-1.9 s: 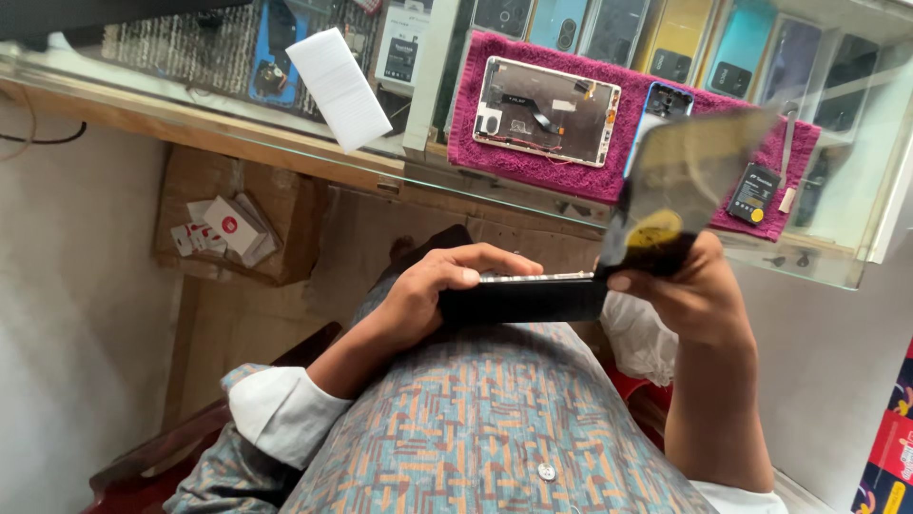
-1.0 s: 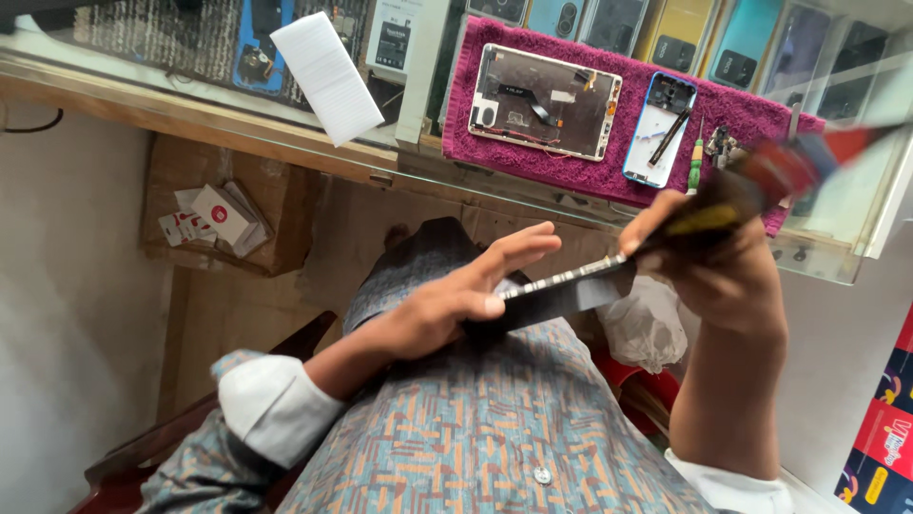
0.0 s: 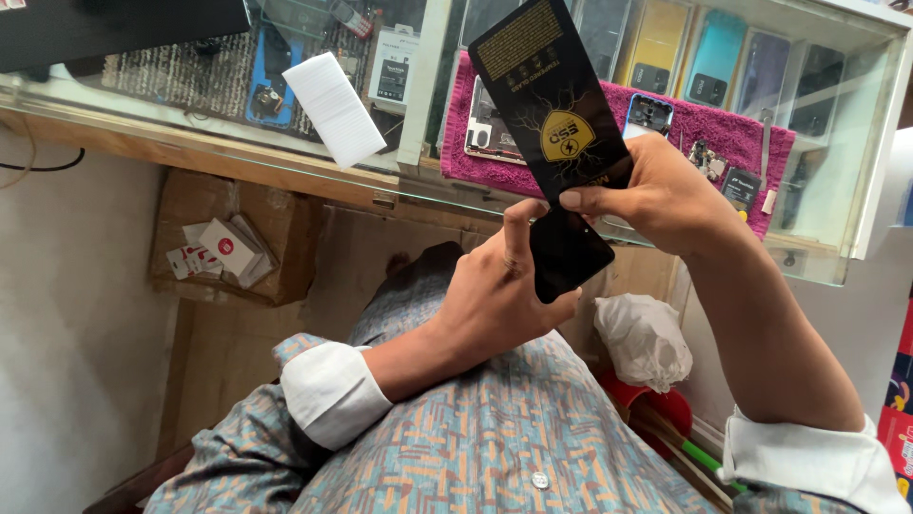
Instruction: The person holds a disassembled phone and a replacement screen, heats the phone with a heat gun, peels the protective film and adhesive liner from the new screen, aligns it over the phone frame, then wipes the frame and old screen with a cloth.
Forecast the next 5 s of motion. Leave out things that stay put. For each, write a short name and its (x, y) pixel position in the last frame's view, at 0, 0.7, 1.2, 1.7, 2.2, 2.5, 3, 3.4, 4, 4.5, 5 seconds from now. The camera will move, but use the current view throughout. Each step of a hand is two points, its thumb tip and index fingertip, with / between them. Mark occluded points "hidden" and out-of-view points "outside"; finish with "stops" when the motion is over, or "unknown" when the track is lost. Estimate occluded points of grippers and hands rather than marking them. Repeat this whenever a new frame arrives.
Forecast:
black ESD card with yellow logo: (551, 103) (539, 99) (536, 96) (575, 104) (596, 108) (594, 111) (590, 110) (606, 102) (710, 90) (642, 134) (643, 238)
disassembled phone frame: (556, 263) (535, 253) (539, 251) (550, 248) (558, 250) (555, 253) (550, 253) (548, 243) (553, 222) (538, 260) (525, 330)
phone screen with yellow backing: (561, 263) (539, 253) (543, 251) (554, 248) (562, 250) (559, 253) (554, 253) (552, 243) (553, 222) (538, 260) (525, 330)
left hand: (573, 295)/(537, 205) (554, 278)/(519, 197) (558, 272)/(518, 196) (570, 271)/(528, 198) (576, 277)/(537, 202) (573, 280)/(531, 206) (568, 279)/(525, 204) (571, 268)/(521, 191) (588, 232)/(529, 165) (563, 229)/(543, 189) (549, 259)/(540, 253)
right hand: (567, 203)/(569, 202) (553, 200)/(550, 187) (555, 198)/(551, 189) (583, 210)/(584, 206) (597, 220)/(595, 209) (597, 223)/(597, 215) (590, 221)/(589, 215) (603, 220)/(601, 207) (610, 196)/(615, 189) (584, 211)/(587, 199) (561, 296)/(566, 288)

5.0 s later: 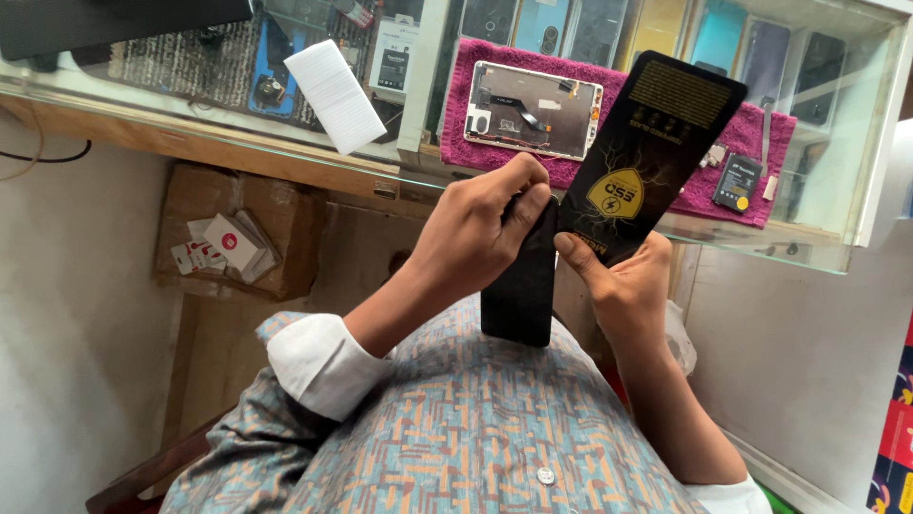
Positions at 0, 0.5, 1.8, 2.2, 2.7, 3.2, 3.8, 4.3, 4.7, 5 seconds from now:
black ESD card with yellow logo: (648, 157) (632, 208) (660, 284) (675, 351) (832, 228) (798, 210) (747, 156) (747, 156) (747, 156) hidden
disassembled phone frame: (519, 271) (525, 270) (545, 270) (559, 285) (551, 298) (567, 318) (598, 319) (582, 308) (464, 387) (422, 458)
phone screen with yellow backing: (519, 271) (524, 270) (540, 272) (550, 287) (539, 297) (553, 320) (587, 325) (563, 314) (452, 387) (412, 456)
left hand: (544, 190)/(535, 187) (558, 198)/(522, 193) (543, 201)/(514, 201) (556, 219)/(542, 207) (544, 248)/(544, 207) (572, 292)/(584, 136) (603, 324)/(608, 142) (582, 319)/(616, 146) (455, 396)/(497, 310) (414, 472)/(461, 389)
right hand: (559, 239)/(565, 232) (556, 277)/(557, 277) (592, 335)/(601, 327) (588, 352)/(605, 347) (732, 253)/(736, 250) (751, 233)/(806, 220) (635, 397)/(636, 243) (559, 358)/(591, 247) (444, 427)/(499, 331) (396, 498)/(484, 397)

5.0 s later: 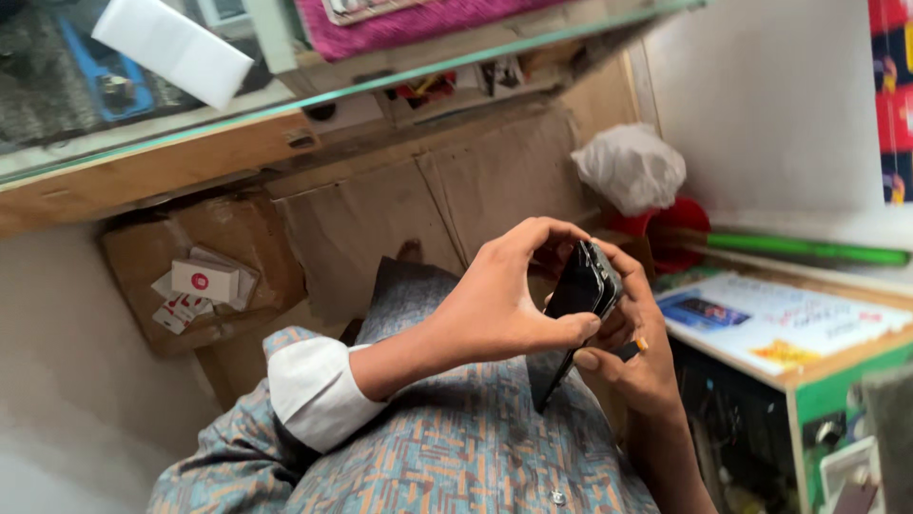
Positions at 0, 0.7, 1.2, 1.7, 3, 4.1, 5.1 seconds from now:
disassembled phone frame: (581, 314) outside outside outside outside outside outside
phone screen with yellow backing: (571, 318) outside outside outside outside outside outside
left hand: (589, 321)/(581, 239) outside/(728, 468) outside outside outside outside outside
right hand: (581, 354)/(594, 244) outside/(695, 472) outside outside outside outside outside

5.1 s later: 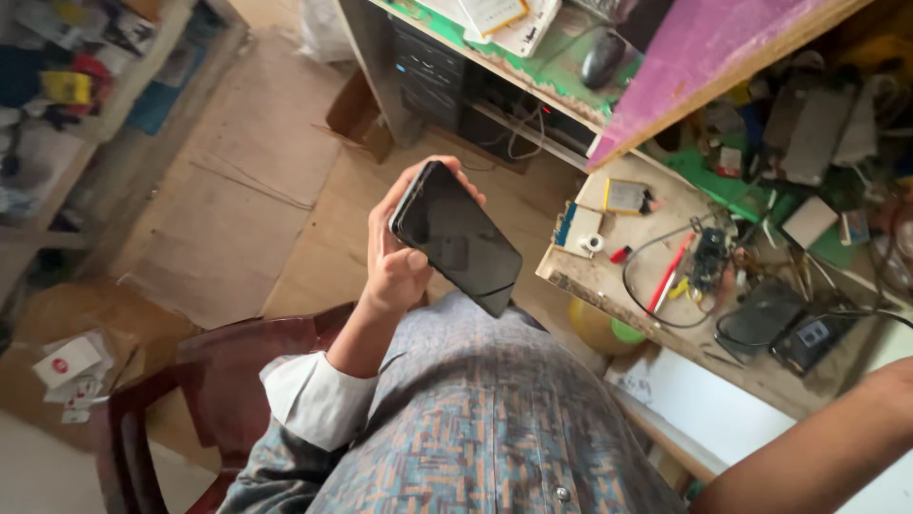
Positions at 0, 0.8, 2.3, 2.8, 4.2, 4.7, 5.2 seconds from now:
disassembled phone frame: (454, 238) (452, 231) (452, 229) (458, 229) (438, 231) (432, 234) (431, 226)
phone screen with yellow backing: (458, 238) (456, 230) (458, 229) (467, 230) (442, 231) (436, 234) (435, 226)
yellow and black heat gun: hidden (722, 311) (709, 332) (711, 329) (707, 305) (701, 305) (691, 316)
left hand: (423, 253)/(451, 161) (427, 249)/(459, 157) (431, 249)/(459, 156) (445, 255)/(461, 157) (405, 243)/(436, 153) (395, 242)/(432, 157) (396, 230)/(430, 149)
right hand: outside (842, 361)/(854, 307) (840, 386)/(822, 311) (846, 394)/(834, 311) (816, 345)/(819, 289) (815, 348)/(809, 291) (810, 356)/(798, 291)

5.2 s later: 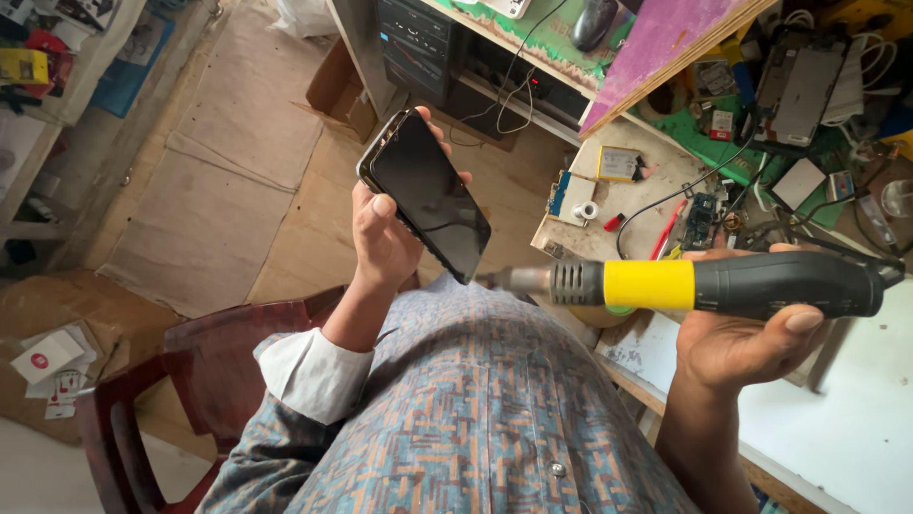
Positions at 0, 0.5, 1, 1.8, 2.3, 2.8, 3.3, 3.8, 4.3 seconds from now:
disassembled phone frame: (422, 196) (409, 193) (426, 203) (438, 249) (457, 264) (488, 256) (484, 259) (500, 268) (514, 270)
phone screen with yellow backing: (427, 196) (430, 193) (441, 201) (444, 245) (461, 260) (492, 253) (488, 257) (504, 265) (518, 267)
yellow and black heat gun: (692, 284) (690, 272) (755, 265) outside outside outside outside outside outside
left hand: (386, 198)/(419, 114) (384, 193)/(421, 112) (386, 193)/(423, 124) (392, 233)/(426, 181) (415, 249)/(439, 199) (452, 239)/(475, 191) (443, 244)/(471, 194) (460, 252)/(488, 201) (479, 252)/(509, 205)
right hand: (815, 318)/(801, 254) (799, 299)/(805, 247) (865, 301)/(850, 255) outside outside outside outside (901, 97)/outside outside

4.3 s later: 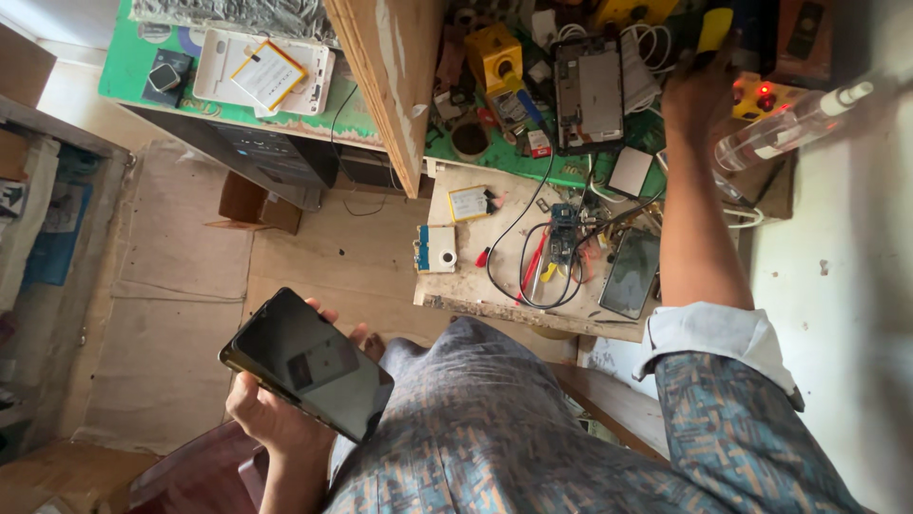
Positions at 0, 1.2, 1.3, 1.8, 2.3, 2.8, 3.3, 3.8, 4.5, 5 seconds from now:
disassembled phone frame: (307, 368) (309, 365) (311, 366) (324, 367) (273, 403) (213, 432) (188, 451) (199, 453) (223, 444) (268, 409)
phone screen with yellow backing: (311, 364) (314, 361) (315, 362) (346, 354) (339, 345) (368, 329) (386, 365) (373, 392) (389, 408) (392, 435)
left hand: (241, 372)/(296, 303) (243, 372)/(306, 303) (246, 371)/(307, 301) (317, 381)/(301, 292) (276, 437)/(244, 336) (187, 487)/(166, 369) outside/(110, 414) outside/(111, 424) (135, 505)/(135, 418) (174, 454)/(179, 385)
right hand: (692, 39)/(752, 9) (693, 65)/(765, 42) (693, 77)/(758, 52) (384, 397)/(366, 283) (366, 418)/(325, 332) (360, 413)/(335, 305) (360, 437)/(341, 329) (355, 461)/(339, 349) (369, 472)/(355, 364) (368, 483)/(343, 387)

